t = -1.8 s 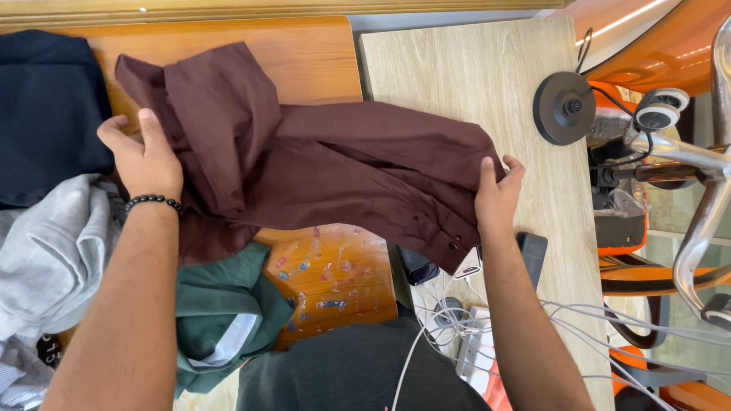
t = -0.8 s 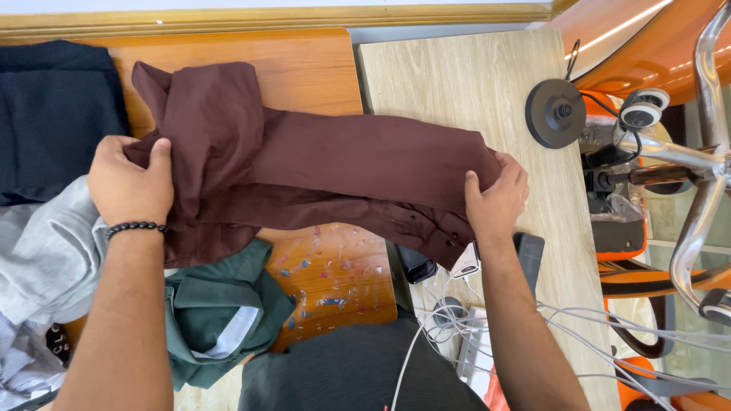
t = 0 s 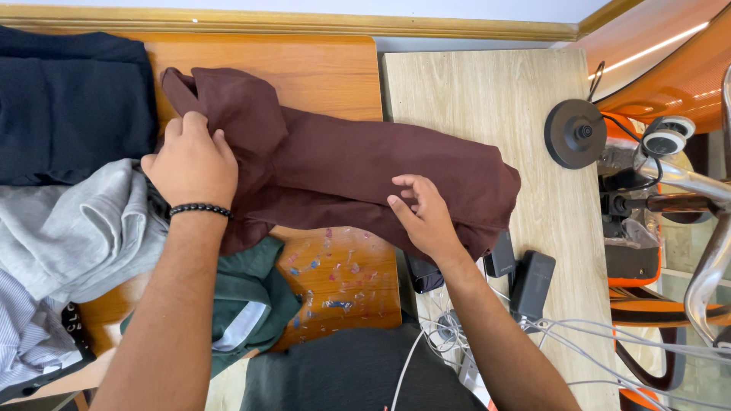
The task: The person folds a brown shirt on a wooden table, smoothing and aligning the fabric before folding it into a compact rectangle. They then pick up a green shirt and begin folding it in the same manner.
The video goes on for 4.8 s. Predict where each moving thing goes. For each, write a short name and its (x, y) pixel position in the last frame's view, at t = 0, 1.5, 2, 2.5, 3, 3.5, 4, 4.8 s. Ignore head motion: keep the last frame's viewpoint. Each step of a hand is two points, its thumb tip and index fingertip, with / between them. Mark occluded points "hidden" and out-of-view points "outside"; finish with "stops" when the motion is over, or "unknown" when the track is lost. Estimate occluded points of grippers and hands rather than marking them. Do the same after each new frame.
brown button-up shirt: (331, 169) (325, 171) (329, 181) (331, 186) (331, 184) (332, 183) stops
left hand: (219, 139)/(203, 130) (333, 191)/(327, 190) (335, 264)/(346, 211) (291, 205)/(301, 186) (312, 244)/(304, 189) (305, 221)/(288, 174) (302, 200)/(286, 156) (280, 177)/(239, 139)
right hand: (393, 201)/(397, 182) (399, 208)/(388, 183) (427, 200)/(432, 183) (464, 213)/(451, 197) (507, 210)/(487, 212) (478, 214)/(473, 190) (488, 195)/(493, 185) (501, 191)/(505, 189)

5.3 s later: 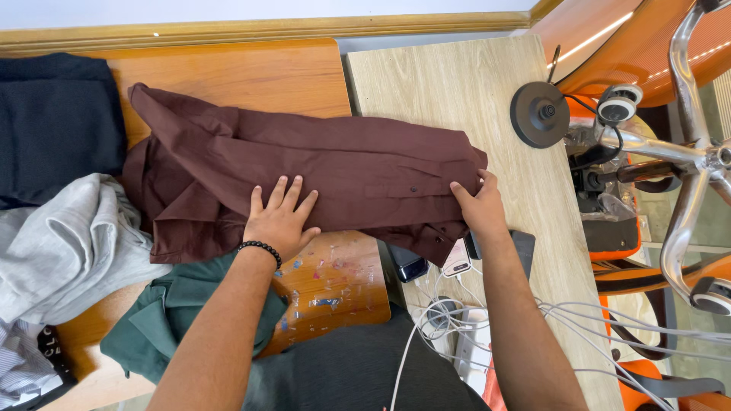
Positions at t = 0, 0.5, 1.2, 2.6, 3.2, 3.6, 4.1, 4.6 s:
brown button-up shirt: (306, 171) (306, 172) (293, 172) (272, 173) stops
left hand: (319, 231)/(316, 187) (328, 230)/(318, 192) (376, 206)/(374, 195) (307, 192)/(326, 193) (336, 203)/(347, 194) (334, 197)/(335, 190) (324, 200)/(283, 180) (384, 211)/(355, 195)
right hand: (454, 184)/(479, 172) (461, 184)/(469, 176) (394, 230)/(383, 200) (396, 200)/(410, 178) (370, 225)/(352, 201) (378, 212)/(380, 197) (382, 223)/(400, 197) (374, 224)/(383, 206)

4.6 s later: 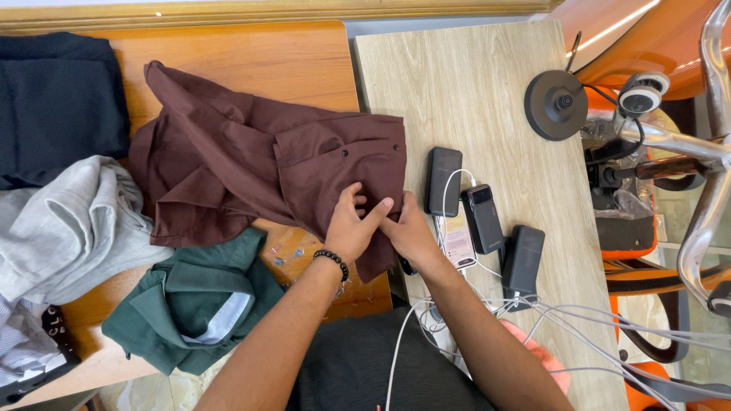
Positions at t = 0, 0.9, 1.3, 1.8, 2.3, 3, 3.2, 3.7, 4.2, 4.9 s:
brown button-up shirt: (272, 162) (289, 155) (283, 157) (279, 158) (294, 174) (308, 119) (275, 144) (293, 198) (315, 212) (309, 191)
left hand: (387, 201)/(360, 184) (269, 172)/(283, 154) (217, 172)/(209, 163) (283, 206)/(249, 180) (289, 224)/(261, 199) (336, 189)/(314, 162) (276, 182)/(286, 167) (242, 208)/(270, 185) (210, 197)/(256, 176) (231, 180)/(282, 165)
right hand: (377, 215)/(388, 197) (367, 209)/(373, 190) (343, 225)/(349, 199) (340, 204)/(352, 188) (336, 195)/(329, 195) (309, 221)/(312, 172) (302, 246)/(290, 204) (356, 179)/(356, 150) (396, 176)/(358, 169) (390, 177)/(368, 174)

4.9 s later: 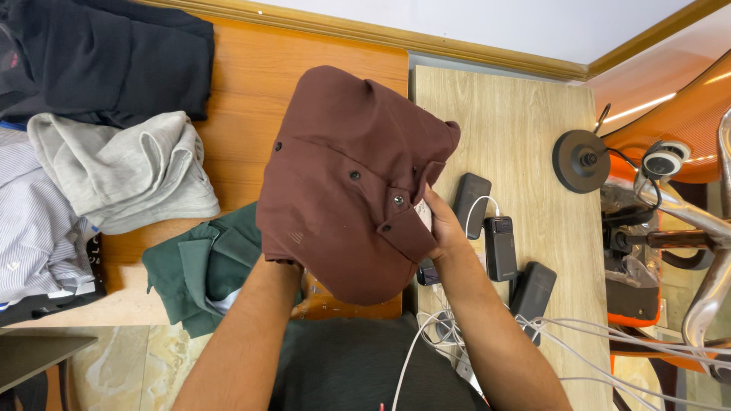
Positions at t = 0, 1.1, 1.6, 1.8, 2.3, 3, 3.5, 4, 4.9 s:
brown button-up shirt: (352, 183) (366, 189) (365, 191) (362, 192) (351, 179) (357, 188) (378, 176) (312, 81) (312, 81)
green collared shirt: (211, 266) (211, 266) (211, 266) (211, 266) (211, 266) (211, 266) (211, 266) (211, 266) (253, 265)
left hand: (289, 156)/(333, 155) (327, 228)/(297, 207) (304, 211)/(296, 199) (289, 213)/(278, 211) (312, 191)/(274, 163) (308, 182)/(302, 169) (336, 170)/(337, 159) (307, 153)/(290, 165) (277, 205)/(267, 205)
right hand: (427, 185)/(406, 180) (388, 181)/(406, 171) (402, 190)/(407, 181) (403, 188)/(411, 181) (401, 181)/(397, 155) (443, 160)/(402, 161) (477, 151)/(451, 148) (495, 168)/(460, 165) (371, 195)/(361, 193)

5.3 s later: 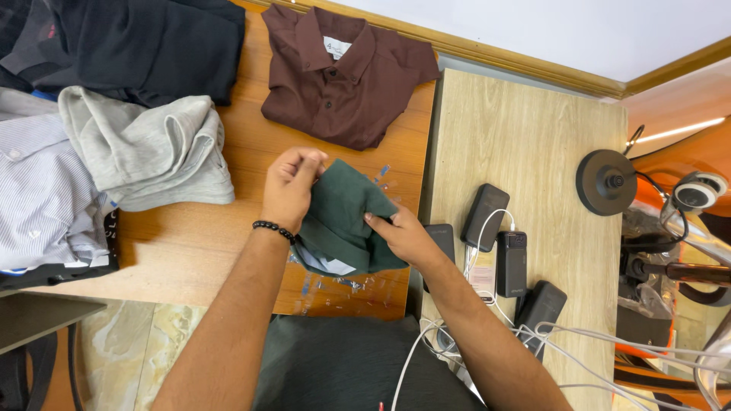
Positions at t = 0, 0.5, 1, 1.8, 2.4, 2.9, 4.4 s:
green collared shirt: (345, 219) (369, 205) (362, 200) (217, 324) outside outside outside
left hand: (319, 157)/(325, 161) (356, 242)/(338, 196) (308, 212)/(303, 207) (163, 288)/(197, 281) (201, 399)/(184, 384) outside outside
right hand: (365, 218)/(359, 208) (411, 189)/(400, 194) (392, 177)/(391, 168) (277, 280)/(285, 258) (203, 372)/(202, 362) (171, 399)/(174, 376) outside

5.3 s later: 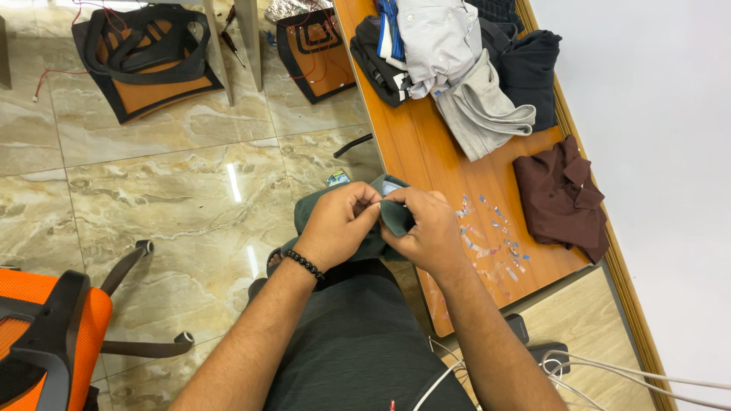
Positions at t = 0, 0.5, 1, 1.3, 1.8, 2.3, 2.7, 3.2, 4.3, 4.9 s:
green collared shirt: (371, 211) (315, 212) (319, 221) (310, 224) (379, 236) (377, 231) (302, 223) (362, 251) (355, 238) (391, 217)
left hand: (379, 207)/(380, 206) (380, 205)/(378, 204) (381, 209)/(378, 206) (382, 207)/(380, 202) (378, 211)/(373, 205) (370, 205)/(363, 201) (377, 211)/(366, 208) (378, 218)/(375, 217) (370, 197)/(369, 194) (381, 200)/(380, 190)
right hand: (381, 218)/(389, 201) (382, 215)/(388, 202) (386, 212)/(391, 206) (383, 210)/(380, 201) (398, 200)/(399, 197) (419, 189)/(418, 185) (372, 227)/(373, 185) (377, 224)/(378, 208) (376, 196)/(384, 193) (417, 187)/(427, 184)

